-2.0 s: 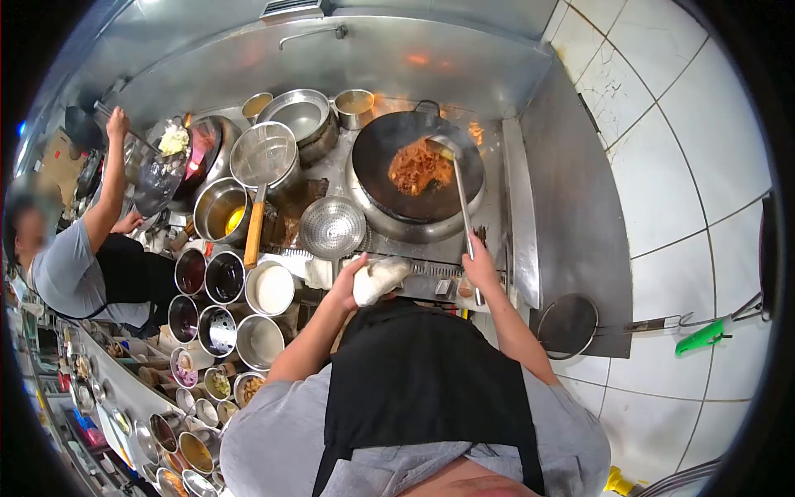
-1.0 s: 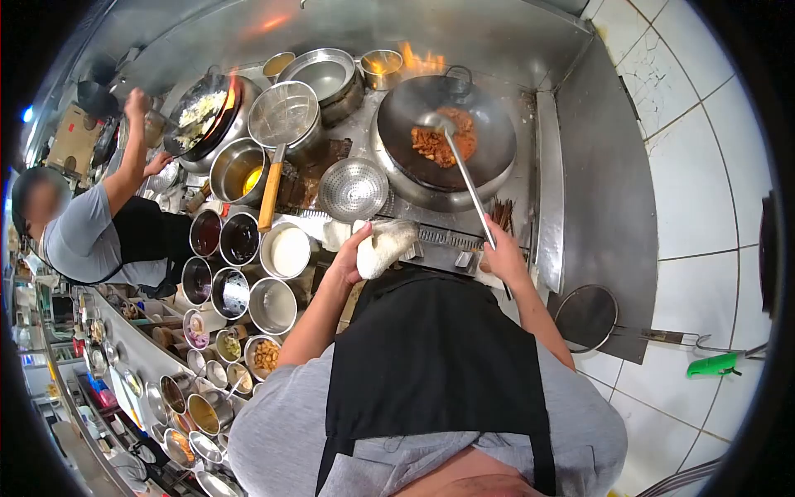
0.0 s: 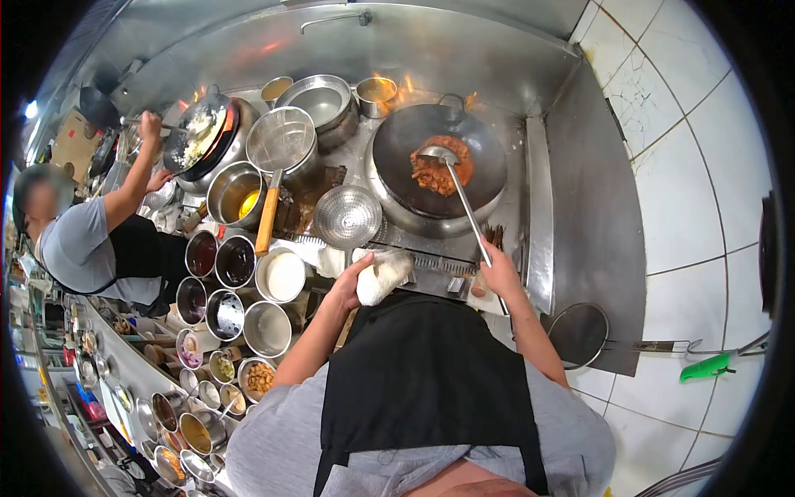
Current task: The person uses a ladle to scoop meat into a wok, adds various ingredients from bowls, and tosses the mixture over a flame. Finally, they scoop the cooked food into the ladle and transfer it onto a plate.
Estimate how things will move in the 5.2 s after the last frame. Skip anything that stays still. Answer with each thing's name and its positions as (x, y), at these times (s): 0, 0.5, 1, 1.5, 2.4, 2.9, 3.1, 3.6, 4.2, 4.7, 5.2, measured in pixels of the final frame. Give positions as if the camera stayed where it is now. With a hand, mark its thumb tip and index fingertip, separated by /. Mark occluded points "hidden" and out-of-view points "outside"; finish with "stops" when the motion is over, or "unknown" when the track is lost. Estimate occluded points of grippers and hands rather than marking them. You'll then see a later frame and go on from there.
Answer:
black wok: (439, 162) (439, 162) (439, 162) (439, 162) (438, 162) (439, 163) (433, 182) (433, 189) (440, 171) (436, 179) (436, 186)
long-handled steel ladle: (470, 214) (463, 220) (475, 213) (476, 200) (461, 224) (465, 229) (470, 269) (479, 244) (471, 233) (471, 226) (475, 225)
folded white cloth: (381, 276) (380, 279) (383, 283) (381, 280) (424, 222) (429, 223) (428, 248) (430, 265) (428, 232) (431, 254) (431, 266)
sauced meat pieces: (441, 168) (441, 166) (441, 166) (439, 166) (433, 170) (435, 173) (431, 181) (444, 156) (439, 170) (441, 157) (444, 153)
left hand: (370, 254)/(388, 257) (371, 255)/(386, 257) (372, 260)/(388, 263) (368, 257)/(387, 260) (421, 197)/(424, 206) (427, 206)/(425, 208) (422, 228)/(426, 229) (425, 243)/(430, 240) (424, 216)/(428, 219) (429, 237)/(436, 236) (426, 244)/(434, 241)
right hand: (484, 265)/(484, 238) (486, 278)/(485, 247) (486, 261)/(486, 235) (482, 240)/(482, 217) (476, 272)/(475, 247) (480, 292)/(483, 262) (512, 339)/(508, 303) (493, 291)/(494, 262) (479, 279)/(480, 251) (479, 274)/(481, 247) (486, 284)/(488, 257)

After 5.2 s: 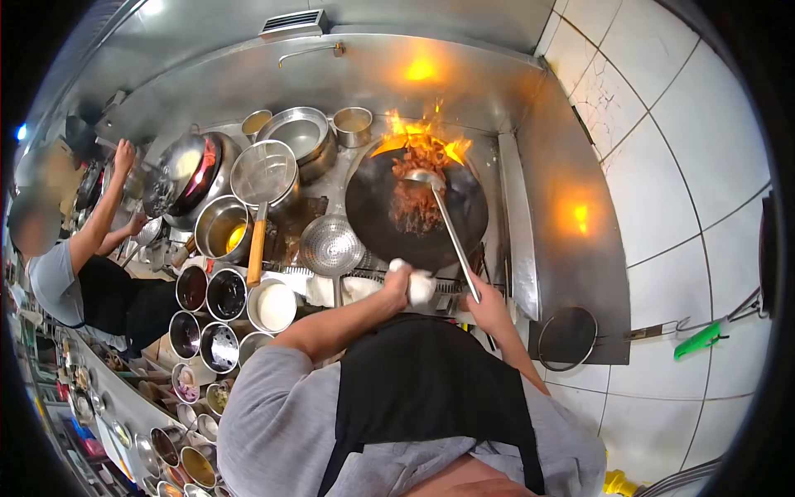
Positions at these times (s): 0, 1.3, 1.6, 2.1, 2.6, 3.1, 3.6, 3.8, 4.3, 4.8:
black wok: (416, 209) (416, 185) (416, 185) (416, 185) (416, 185) (416, 185) (416, 185) (416, 185) (417, 187) (412, 206)
long-handled steel ladle: (456, 242) (442, 220) (444, 236) (441, 237) (447, 227) (448, 222) (454, 220) (449, 229) (462, 232) (456, 283)
folded white cloth: (417, 286) (374, 298) (373, 296) (377, 298) (381, 301) (380, 300) (378, 300) (386, 293) (406, 246) (417, 269)
sauced meat pieces: (421, 176) (413, 189) (414, 188) (417, 190) (420, 192) (421, 193) (420, 191) (420, 193) (417, 194) (415, 203)
left hand: (410, 266)/(418, 262) (359, 275)/(379, 281) (361, 275)/(379, 280) (367, 273)/(385, 278) (370, 278)/(386, 282) (372, 277)/(388, 281) (369, 277)/(385, 282) (379, 270)/(394, 277) (400, 220)/(403, 228) (408, 248)/(412, 250)
right hand: (472, 297)/(471, 271) (453, 256)/(452, 234) (457, 279)/(455, 254) (458, 279)/(455, 254) (460, 265)/(458, 241) (463, 257)/(458, 234) (463, 263)/(463, 240) (465, 267)/(462, 243) (468, 271)/(470, 249) (496, 343)/(487, 309)

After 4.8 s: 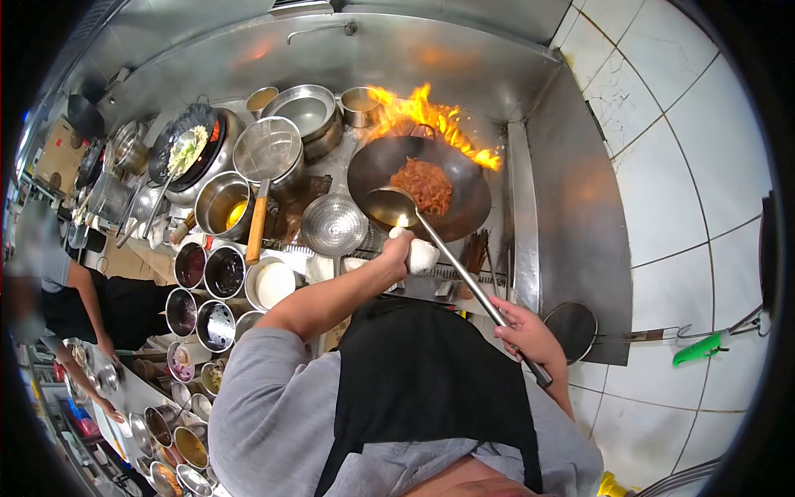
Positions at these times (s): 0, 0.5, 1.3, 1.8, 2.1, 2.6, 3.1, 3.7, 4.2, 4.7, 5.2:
black wok: (419, 189) (421, 191) (420, 188) (424, 166) (424, 166) (423, 167) (424, 171) (420, 195) (421, 188) (423, 181) (424, 169)
long-handled steel ladle: (460, 270) (465, 242) (459, 225) (471, 231) (436, 208) (450, 201) (461, 259) (469, 242) (467, 245) (463, 244) (460, 242)
folded white cloth: (420, 253) (418, 263) (414, 275) (396, 264) (389, 273) (410, 234) (414, 234) (410, 286) (419, 274) (420, 250) (416, 234)
sauced meat pieces: (421, 186) (433, 157) (429, 144) (424, 163) (425, 158) (420, 168) (427, 176) (435, 149) (429, 155) (428, 162) (425, 174)
left hand: (412, 231)/(415, 233) (411, 242)/(417, 243) (415, 255)/(424, 249) (389, 239)/(405, 248) (380, 245)/(399, 254) (404, 208)/(412, 217) (410, 218)/(411, 220) (405, 261)/(414, 261) (416, 252)/(424, 251) (415, 230)/(424, 236) (412, 217)/(415, 221)
right hand: (498, 334)/(490, 298) (480, 287)/(479, 259) (470, 274)/(469, 246) (478, 275)/(479, 250) (449, 247)/(447, 222) (457, 241)/(457, 218) (493, 323)/(488, 290) (479, 289)/(477, 262) (480, 288)/(478, 260) (479, 291)/(475, 263) (487, 310)/(484, 277)

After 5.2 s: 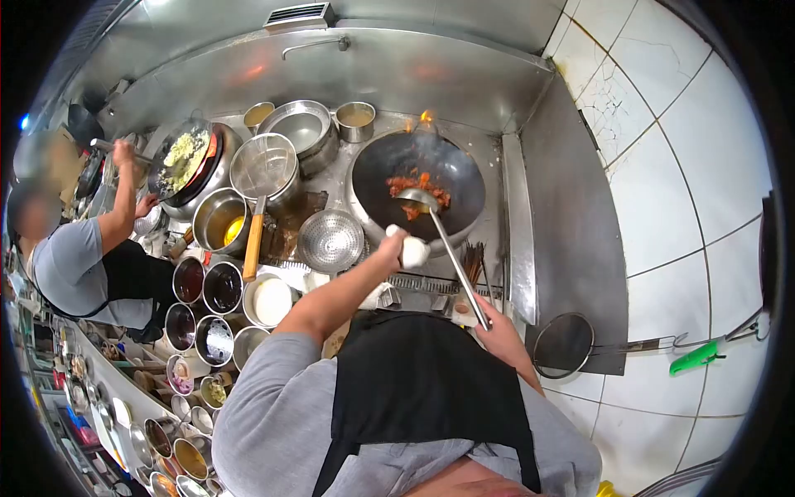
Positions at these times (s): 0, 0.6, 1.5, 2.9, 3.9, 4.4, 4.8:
black wok: (417, 185) (415, 183) (417, 189) (415, 208) (416, 183) stops
long-handled steel ladle: (453, 258) (432, 222) (453, 271) (458, 250) (457, 224) (459, 239) (450, 258)
folded white cloth: (411, 250) (390, 284) (411, 254) (411, 295) (401, 278) (401, 264) (412, 244)
sauced meat pieces: (419, 190) (410, 181) (421, 189) (421, 162) (415, 179) (414, 189) (417, 178)
left hand: (407, 232)/(410, 237) (380, 259)/(398, 268) (405, 236)/(407, 237) (409, 276)/(416, 275) (399, 254)/(413, 263) (392, 239)/(405, 249) (408, 226)/(406, 230)
right hand: (480, 325)/(477, 292) (446, 267)/(445, 240) (479, 333)/(476, 300) (470, 288)/(470, 261) (460, 263)/(465, 238) (473, 282)/(472, 256) (465, 302)/(464, 276)

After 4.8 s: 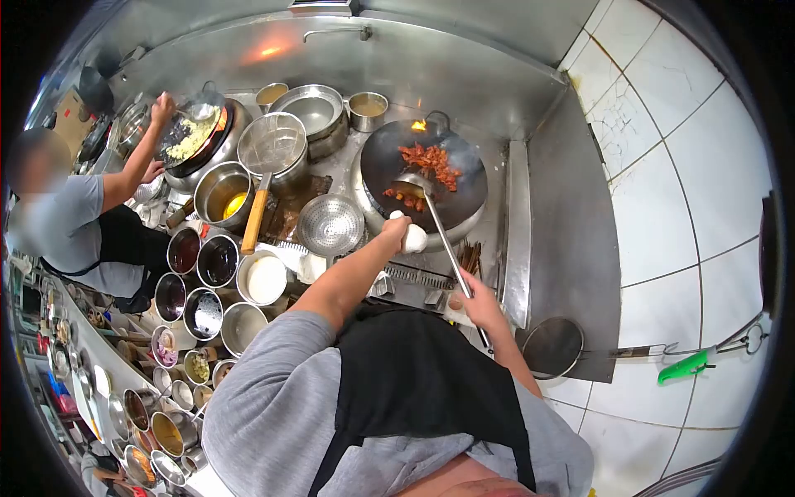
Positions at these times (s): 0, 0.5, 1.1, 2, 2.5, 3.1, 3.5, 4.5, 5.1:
black wok: (424, 176) (423, 182) (418, 197) (423, 176) (426, 180) (420, 198) (418, 195) (420, 199) (421, 187)
long-handled steel ladle: (450, 251) (456, 252) (465, 284) (460, 215) (466, 249) (462, 235) (469, 275) (455, 231) (454, 240)
folded white cloth: (412, 236) (413, 247) (417, 257) (415, 238) (422, 240) (411, 289) (421, 257) (406, 287) (408, 264)
sauced meat pieces: (426, 169) (426, 190) (422, 188) (431, 172) (438, 188) (444, 153) (419, 186) (436, 153) (426, 167)
left hand: (410, 217)/(407, 222) (409, 230)/(410, 232) (408, 234)/(412, 237) (406, 219)/(408, 222) (408, 221)/(412, 226) (408, 261)/(418, 262) (411, 234)/(417, 238) (407, 264)/(415, 265) (404, 244)/(410, 247)
right hand: (461, 296)/(462, 271) (462, 298)/(467, 269) (488, 342)/(482, 309) (462, 256)/(464, 231) (487, 310)/(485, 281) (472, 292)/(475, 262) (491, 329)/(488, 297) (463, 296)/(465, 269) (467, 303)/(466, 277)

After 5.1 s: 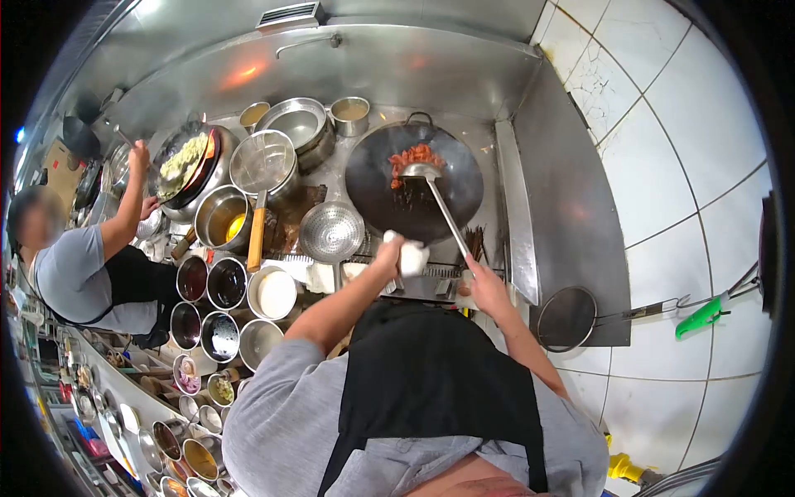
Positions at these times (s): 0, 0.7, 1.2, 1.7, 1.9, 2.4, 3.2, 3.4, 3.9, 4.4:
black wok: (414, 181) (421, 170) (408, 202) (414, 198) (415, 187) (416, 171) (416, 171) (416, 171) hidden hidden
long-handled steel ladle: (452, 227) (479, 193) (448, 239) (439, 239) (438, 254) (450, 236) (290, 339) (262, 445) outside outside
folded white cloth: (411, 257) (417, 275) (389, 262) (382, 270) (397, 261) (417, 261) (410, 371) hidden hidden hidden
sauced meat pieces: (414, 160) (414, 128) (400, 180) (396, 171) (395, 187) (413, 181) (178, 351) (196, 476) outside outside
left hand: (405, 239)/(412, 241) (415, 254)/(416, 240) (389, 247)/(395, 251) (386, 257)/(387, 251) (398, 245)/(399, 245) (420, 242)/(411, 244) (307, 378)/(297, 372) (299, 440)/(292, 435) outside outside
right hand: (475, 287)/(470, 261) (475, 261)/(487, 234) (478, 274)/(468, 266) (462, 268)/(454, 258) (463, 283)/(453, 273) (464, 252)/(462, 255) (382, 333)/(352, 331) (324, 428)/(302, 428) outside outside

